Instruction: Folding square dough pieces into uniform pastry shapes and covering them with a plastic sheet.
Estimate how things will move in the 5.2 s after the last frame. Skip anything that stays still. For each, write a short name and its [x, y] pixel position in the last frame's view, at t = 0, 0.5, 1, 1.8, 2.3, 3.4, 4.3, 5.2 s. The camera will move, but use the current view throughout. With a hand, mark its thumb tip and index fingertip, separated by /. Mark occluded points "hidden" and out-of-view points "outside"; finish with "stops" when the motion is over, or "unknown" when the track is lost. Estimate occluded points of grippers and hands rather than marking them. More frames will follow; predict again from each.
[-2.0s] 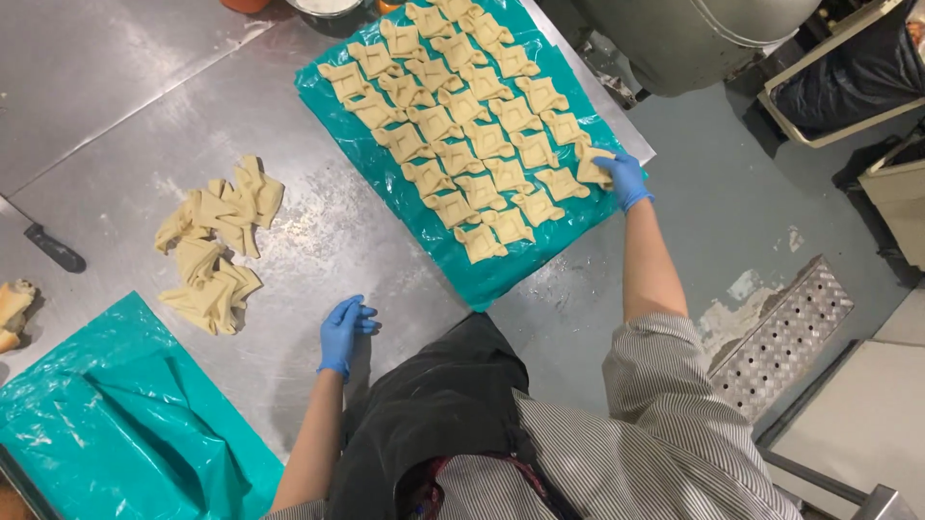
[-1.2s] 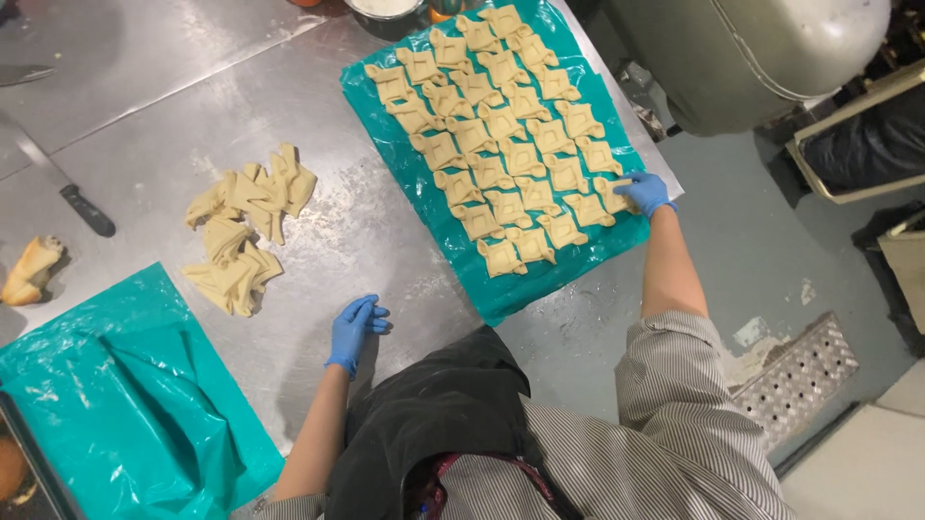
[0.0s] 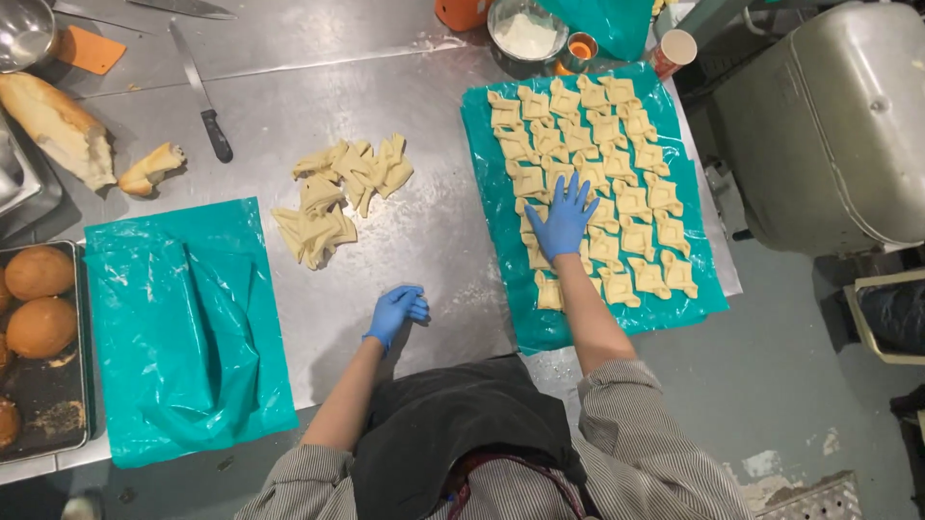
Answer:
teal plastic sheet: [188, 332] [188, 332] [188, 332] [188, 332] [184, 363] [160, 258] [255, 217] [253, 174]
left hand: [414, 294]/[423, 293] [413, 288]/[423, 287] [412, 288]/[422, 288] [409, 287]/[418, 292] [251, 330]/[251, 330] [249, 266]/[240, 251] [326, 290]/[287, 276] [227, 247]/[238, 231]
right hand: [523, 206]/[562, 175] [522, 205]/[558, 176] [520, 204]/[555, 175] [508, 200]/[541, 168] [399, 272]/[408, 273] [273, 282]/[255, 252] [294, 187]/[292, 189] [237, 160]/[225, 161]

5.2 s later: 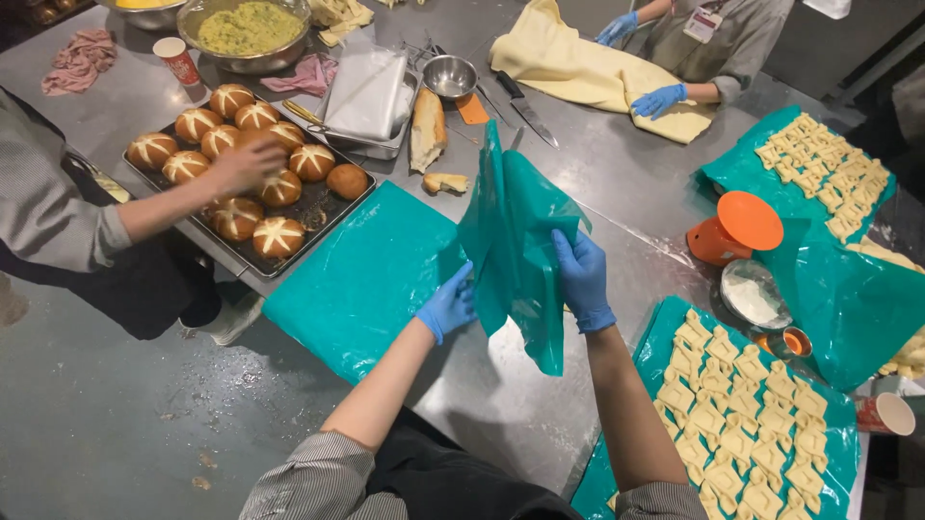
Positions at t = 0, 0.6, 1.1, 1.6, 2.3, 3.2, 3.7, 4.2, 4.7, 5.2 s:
teal plastic sheet: [523, 246] [620, 265] hidden hidden outside [750, 433] [807, 436] [759, 393] stops
teal plastic sheet: hidden [419, 276] [447, 279] [429, 269] [429, 269] [429, 269] [429, 269] [429, 269] [402, 280] [528, 380]
left hand: [470, 268]/[478, 266] [365, 281]/[363, 286] [352, 271]/[337, 268] [558, 299]/[551, 290] [646, 375]/[640, 375] [660, 330]/[652, 327] [706, 368]/[698, 342] [513, 355]/[503, 340] [474, 291]/[473, 287] [583, 473]/[588, 447]
right hand: [560, 234]/[548, 229] [726, 247]/[722, 246] unknown

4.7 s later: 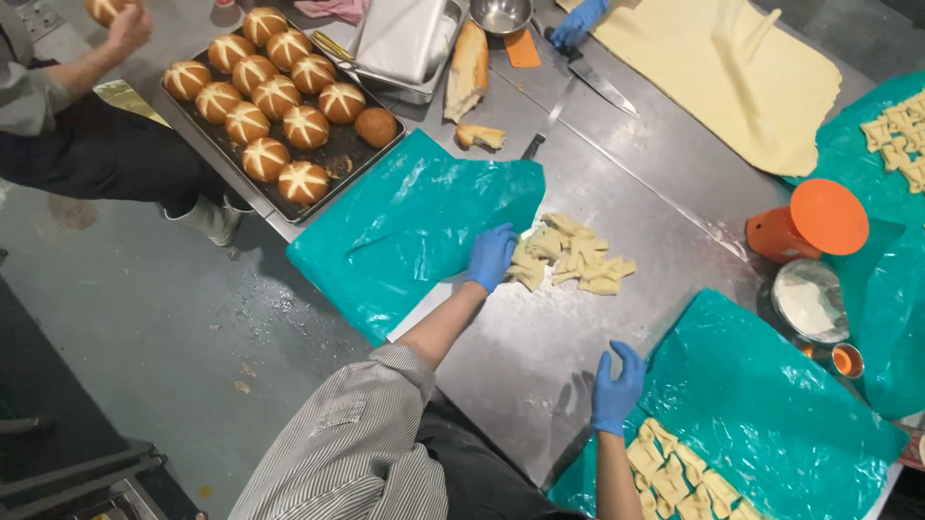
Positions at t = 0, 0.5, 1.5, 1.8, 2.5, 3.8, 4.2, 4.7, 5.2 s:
teal plastic sheet: [448, 217] [548, 343] [671, 474] [674, 479] [681, 486] [669, 431] stops
square dough piece: hidden hidden hidden hidden hidden hidden [559, 224] [539, 216] [497, 203]
left hand: [515, 245]/[516, 241] [577, 445]/[589, 424] [619, 403]/[638, 392] [616, 421]/[643, 403] [599, 386]/[592, 392] [439, 296]/[443, 271] [367, 275]/[369, 257] [370, 273]/[369, 253] [388, 248]/[385, 228]
right hand: [608, 352]/[615, 342] [654, 389]/[652, 395] outside outside outside [541, 252]/[536, 246] [553, 215]/[555, 228] [534, 206]/[543, 206] [494, 198]/[502, 186]

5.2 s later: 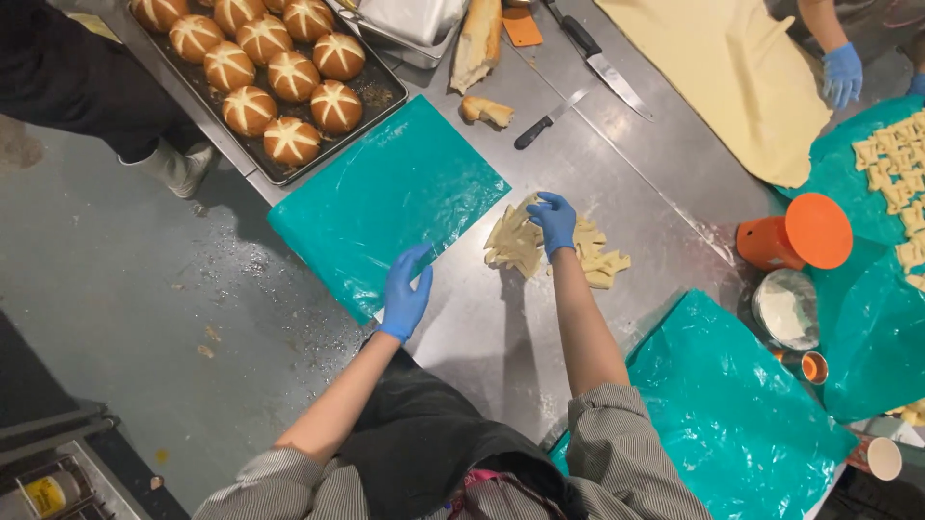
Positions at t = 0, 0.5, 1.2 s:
square dough piece: [532, 211] [484, 294] [505, 342]
left hand: [429, 266]/[427, 245] [477, 290]/[480, 276] [505, 330]/[508, 328]
right hand: [529, 206]/[538, 193] [488, 290]/[489, 278] [513, 338]/[516, 328]

